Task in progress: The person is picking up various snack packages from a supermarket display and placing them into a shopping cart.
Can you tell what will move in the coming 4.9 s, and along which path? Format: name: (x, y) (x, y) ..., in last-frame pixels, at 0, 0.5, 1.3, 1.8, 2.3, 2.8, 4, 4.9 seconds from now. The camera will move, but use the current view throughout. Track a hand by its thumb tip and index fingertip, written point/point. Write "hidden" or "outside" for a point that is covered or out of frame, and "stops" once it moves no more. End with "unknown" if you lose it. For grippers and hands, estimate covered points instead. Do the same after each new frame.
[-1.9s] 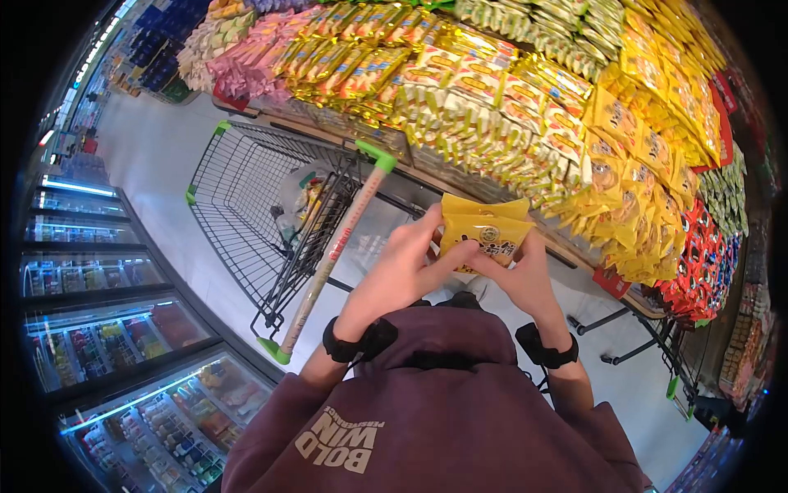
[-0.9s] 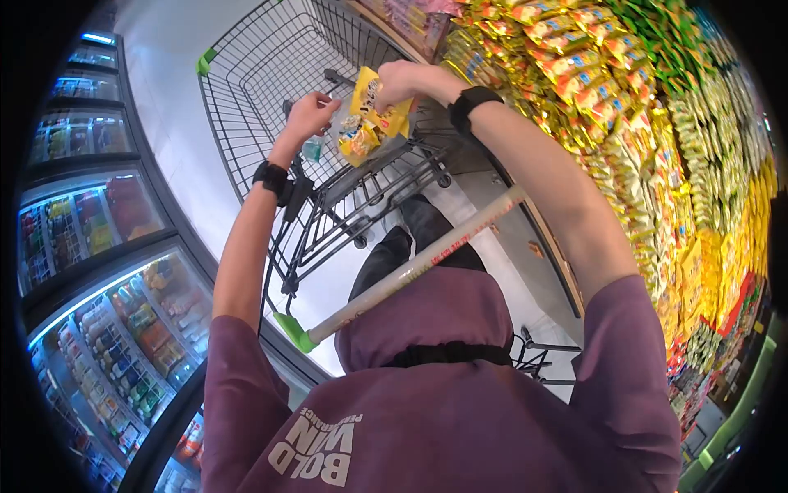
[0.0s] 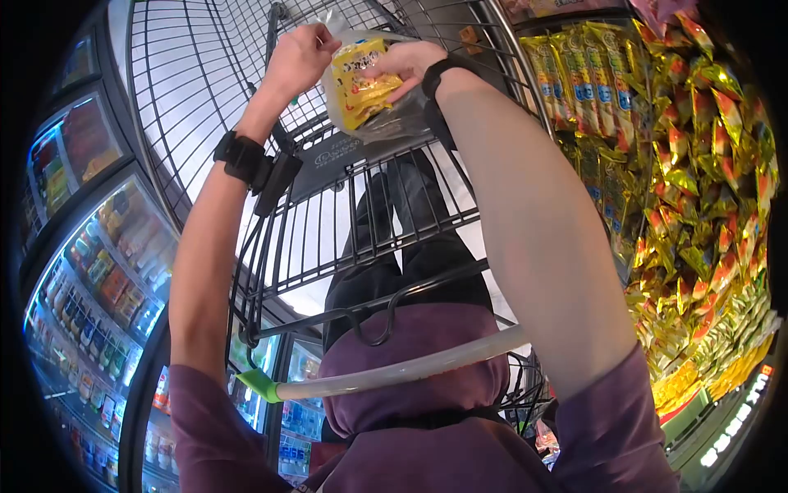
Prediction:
yellow snack packets: (364, 81) (370, 68) (365, 65) hidden hidden hidden hidden hidden
clear plastic bag of snacks: (373, 99) (370, 88) (371, 90) (367, 86) (371, 80) (369, 92) (362, 92) (394, 121)
left hand: (339, 42)/(325, 47) (324, 38)/(314, 45) (328, 53)/(311, 50) (325, 116)/(298, 118) (324, 139)/(302, 153) (318, 135)/(300, 149) (434, 353)/(411, 300) (442, 371)/(499, 317)
right hand: (354, 76)/(363, 76) (371, 48)/(373, 58) (380, 44)/(396, 44) (362, 54)/(379, 50) (420, 38)/(411, 32) (418, 42)/(417, 38) (423, 180)/(447, 154) (501, 310)/(516, 293)

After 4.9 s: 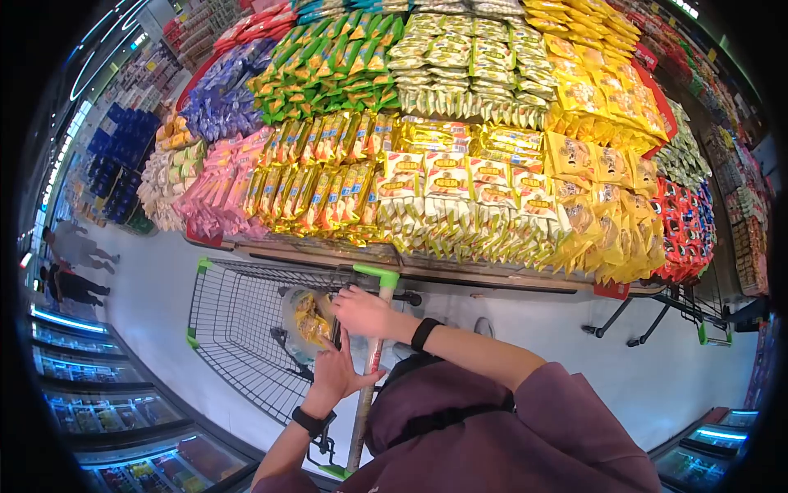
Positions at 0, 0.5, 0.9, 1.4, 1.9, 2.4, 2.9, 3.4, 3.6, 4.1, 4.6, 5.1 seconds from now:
left hand: (382, 376)/(334, 325) (397, 377)/(348, 335) (409, 383)/(359, 337) (443, 394)/(392, 351) (470, 395)/(420, 355) (485, 389)/(435, 343) (480, 383)/(431, 340) (477, 383)/(430, 340) (474, 384)/(430, 341) (494, 373)/(437, 345) (507, 319)/(478, 314) (579, 293)/(588, 278)
right hand: (347, 324)/(341, 314) (354, 324)/(351, 315) (366, 330)/(363, 322) (404, 344)/(396, 330) (431, 343)/(421, 332) (445, 333)/(443, 326) (440, 325)/(434, 318) (442, 324)/(438, 317) (442, 324)/(438, 317) (437, 324)/(437, 318) (526, 299)/(516, 295) (581, 310)/(579, 307)

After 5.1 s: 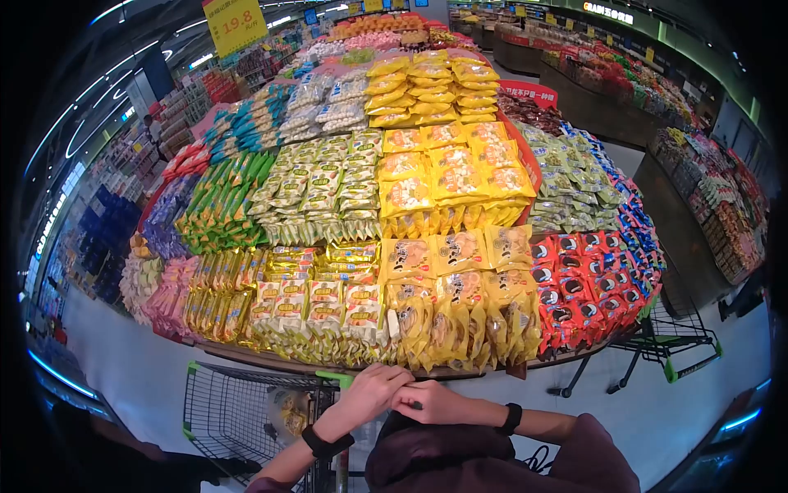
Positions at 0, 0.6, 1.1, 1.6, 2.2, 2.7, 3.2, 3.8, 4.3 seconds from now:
left hand: (401, 393)/(409, 379) (341, 380)/(344, 366) (333, 363)/(334, 351) (336, 317)/(339, 309) (376, 250)/(379, 240) (354, 254)/(354, 248) (349, 261)/(349, 255) (337, 276)/(337, 269) (333, 409)/(310, 410)
right hand: (399, 409)/(398, 406) (338, 400)/(330, 388) (304, 292)/(294, 278) (393, 147)/(389, 133) (419, 76)/(428, 62) (428, 72)/(425, 66) (386, 70)/(383, 70) (363, 87)/(375, 79) (355, 156)/(363, 142)

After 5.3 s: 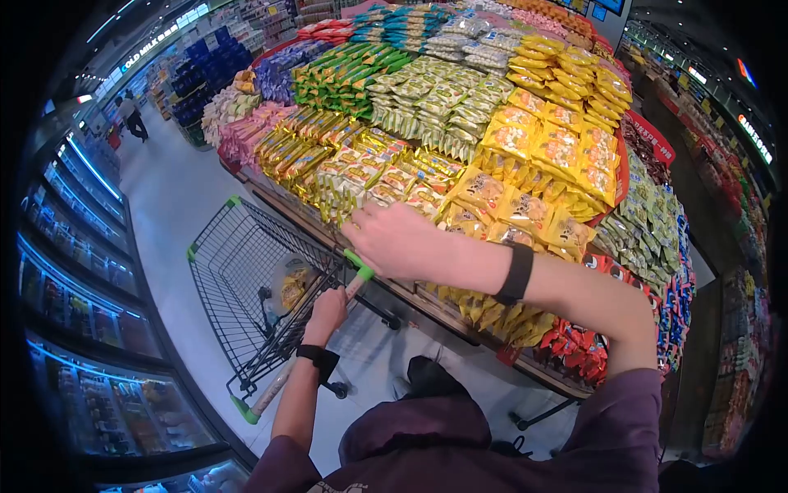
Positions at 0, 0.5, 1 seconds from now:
wire shopping cart with green corners: (271, 293) (272, 310) (301, 340)
left hand: (342, 300)/(339, 294) (362, 324)/(350, 310) (388, 354)/(377, 349)
right hand: (367, 253)/(363, 235) (363, 330)/(347, 305) (387, 361)/(379, 339)

